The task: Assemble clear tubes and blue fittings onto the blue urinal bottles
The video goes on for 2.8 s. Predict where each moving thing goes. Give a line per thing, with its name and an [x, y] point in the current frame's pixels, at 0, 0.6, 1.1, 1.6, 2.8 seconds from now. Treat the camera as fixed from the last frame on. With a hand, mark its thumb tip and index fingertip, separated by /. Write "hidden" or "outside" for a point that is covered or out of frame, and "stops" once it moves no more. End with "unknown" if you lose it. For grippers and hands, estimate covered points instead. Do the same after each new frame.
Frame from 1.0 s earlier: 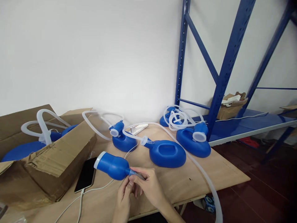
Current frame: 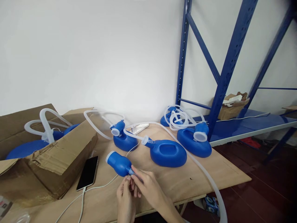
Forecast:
blue funnel fitting with white rim: [119, 164] [125, 164] [126, 164] [90, 142] [158, 135]
long clear corrugated tube: [200, 166] [200, 166] [200, 168] [194, 179] [182, 186]
left hand: [131, 174]/[132, 187] [131, 177]/[132, 178] [133, 169]/[116, 168] [102, 150]/[83, 146] [159, 137]/[156, 136]
right hand: [133, 175]/[127, 166] [135, 187]/[130, 168] unknown

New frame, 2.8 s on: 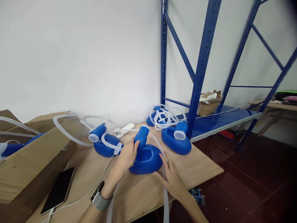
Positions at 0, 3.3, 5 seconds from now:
blue funnel fitting with white rim: [142, 136] [133, 121] [133, 121]
blue urinal bottle: [145, 159] [135, 135] [135, 135]
long clear corrugated tube: [165, 186] [150, 144] [150, 144]
blue urinal bottle: [176, 142] [177, 153] hidden
blue funnel fitting with handle: [181, 128] [188, 139] hidden
coiled clear tube with lid: [162, 119] [167, 123] hidden
translucent round cap: [180, 135] [184, 147] hidden
right hand: [156, 169]/[159, 152] [178, 148]/[200, 136] unknown

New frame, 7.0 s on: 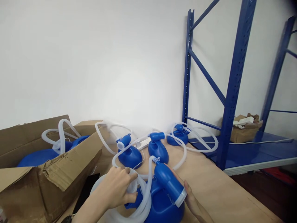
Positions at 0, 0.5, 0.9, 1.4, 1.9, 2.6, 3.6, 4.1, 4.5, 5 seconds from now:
blue urinal bottle: [163, 203] [159, 207] [156, 210] [158, 206] stops
blue funnel fitting with handle: [169, 183] [168, 182] [167, 181] [167, 180] [167, 178] [167, 176] [169, 170] stops
coiled clear tube with lid: [128, 197] [127, 204] [117, 197] [117, 197] [117, 197] [117, 197] [119, 202] [119, 199] [118, 190] [122, 186]
translucent round cap: [181, 198] [179, 196] [177, 195] [177, 190] [190, 193] [188, 174] hidden hidden hidden hidden
white rim ring: hidden hidden hidden hidden [179, 186] [181, 189] [180, 179] stops
left hand: [134, 195]/[131, 186] [127, 194]/[132, 179] [161, 197]/[163, 165] [172, 201]/[169, 169] [172, 194]/[168, 166] [164, 184]/[163, 160] [125, 188]/[129, 179] [120, 180]/[130, 174] [126, 169]/[127, 172] [132, 168]/[132, 174]

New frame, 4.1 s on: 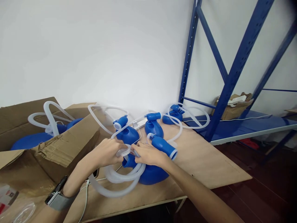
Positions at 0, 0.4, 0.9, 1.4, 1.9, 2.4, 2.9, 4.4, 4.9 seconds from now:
coiled clear tube with lid: [119, 170] [117, 164] [121, 160] [118, 157] [124, 155] [128, 153] [130, 146] [123, 145] [123, 140]
left hand: [119, 155]/[128, 150] [124, 146]/[126, 149] [130, 145]/[130, 150] [122, 145]/[129, 146] [133, 148]/[139, 148] [133, 147]/[140, 151] [134, 149]/[139, 140] [128, 150]/[133, 139] [122, 172]/[118, 160]
right hand: [135, 158]/[134, 155] [135, 158]/[131, 148] [136, 159]/[133, 155] [137, 158]/[135, 148] [136, 166]/[137, 146] [141, 159]/[141, 141] [138, 159]/[141, 142] [137, 162]/[137, 142] [137, 157]/[135, 143]

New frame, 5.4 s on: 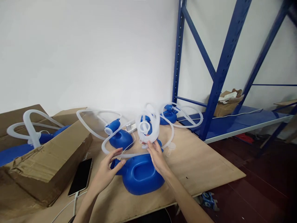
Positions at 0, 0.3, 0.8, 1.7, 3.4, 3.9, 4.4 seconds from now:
blue funnel fitting with handle: [158, 146] [153, 145] [136, 143] [135, 155] [138, 155] [164, 173] [161, 181]
coiled clear tube with lid: [148, 126] [167, 118] [162, 117] [178, 146] [181, 140] [171, 134] [169, 131]
white rim ring: hidden hidden hidden hidden [130, 167] [172, 198] [155, 188]
left hand: [124, 158]/[123, 148] [127, 163]/[127, 160] [141, 147]/[135, 130] [142, 142]/[140, 140] [150, 131]/[145, 139] [155, 143]/[150, 156] [157, 142]/[152, 151]
right hand: [148, 140]/[145, 135] [164, 131]/[160, 126] [169, 120]/[162, 119] [145, 138]/[138, 139] [147, 138]/[144, 137] [157, 140]/[146, 140] unknown

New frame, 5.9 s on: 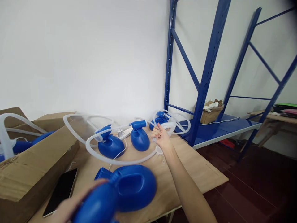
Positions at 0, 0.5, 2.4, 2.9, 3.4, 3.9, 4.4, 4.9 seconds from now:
blue funnel fitting with handle: hidden hidden [122, 218] [146, 192] [159, 159] [160, 161] stops
coiled clear tube with lid: [165, 131] [155, 137] stops
white rim ring: hidden hidden [108, 220] [83, 216] [90, 178] [94, 180] [91, 174] [102, 173]
right hand: [156, 120]/[158, 129] [147, 139]/[149, 139] outside/[104, 207] [152, 222]/[139, 171] [160, 169]/[153, 150] [170, 156]/[167, 147] [176, 157]/[173, 153] [166, 148]/[163, 142]

